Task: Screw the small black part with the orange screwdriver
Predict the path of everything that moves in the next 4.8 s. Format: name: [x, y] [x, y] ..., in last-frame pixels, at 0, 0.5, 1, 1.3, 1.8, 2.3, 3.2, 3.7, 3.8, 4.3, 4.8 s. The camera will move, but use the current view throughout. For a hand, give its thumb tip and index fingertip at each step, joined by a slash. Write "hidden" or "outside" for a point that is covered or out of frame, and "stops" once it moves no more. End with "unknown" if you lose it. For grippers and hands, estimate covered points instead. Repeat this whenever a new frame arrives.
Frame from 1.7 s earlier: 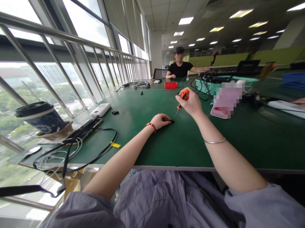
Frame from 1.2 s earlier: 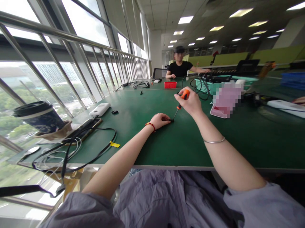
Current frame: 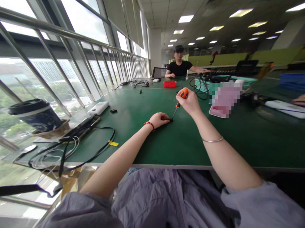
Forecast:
right hand: [176, 96]/[178, 97] [174, 97]/[176, 96] [172, 95]/[177, 100] [170, 97]/[175, 102] stops

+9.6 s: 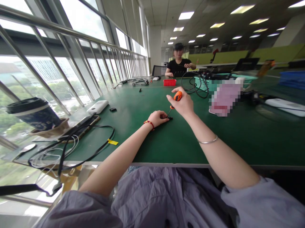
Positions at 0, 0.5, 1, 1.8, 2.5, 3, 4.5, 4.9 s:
orange screwdriver: [175, 101] [182, 101] [182, 101] [174, 113] stops
right hand: [167, 96]/[172, 95] [179, 95]/[181, 99] [179, 96]/[181, 100] [172, 120]/[170, 116] [172, 119]/[170, 117] [171, 118]/[170, 116] stops

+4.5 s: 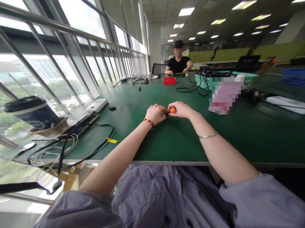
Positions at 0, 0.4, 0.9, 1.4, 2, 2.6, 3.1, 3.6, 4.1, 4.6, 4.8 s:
orange screwdriver: [172, 110] [172, 110] [172, 110] [172, 109] [175, 105] [178, 101] [178, 102] [177, 102] [177, 102] [184, 94] [189, 93]
small black part: [167, 115] [167, 115] [167, 116] [168, 115] [167, 117] [146, 115] [128, 115] [128, 115] [128, 115] [167, 118] [172, 118]
left hand: [165, 116]/[166, 115] [165, 116]/[165, 115] [165, 116]/[165, 114] [165, 114]/[165, 113] [165, 113]/[165, 112] [146, 115]/[146, 115] [129, 114]/[124, 112] [130, 115]/[126, 114] [133, 116]/[126, 115] [165, 119]/[165, 118] [172, 119]/[171, 118]
right hand: [170, 115]/[169, 112] [171, 115]/[168, 113] [170, 116]/[168, 113] [169, 114]/[168, 112] [169, 109]/[169, 107] [172, 103]/[173, 105] [171, 104]/[172, 105] [171, 105]/[172, 105] [171, 105]/[172, 106] [179, 89]/[180, 92] [186, 85]/[186, 91]

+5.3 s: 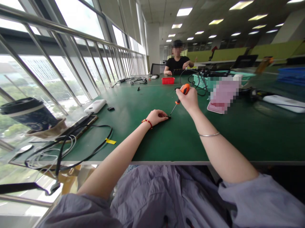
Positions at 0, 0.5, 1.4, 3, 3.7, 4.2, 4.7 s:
orange screwdriver: [181, 97] [180, 98] [178, 96] hidden [178, 99] [172, 96] [175, 96]

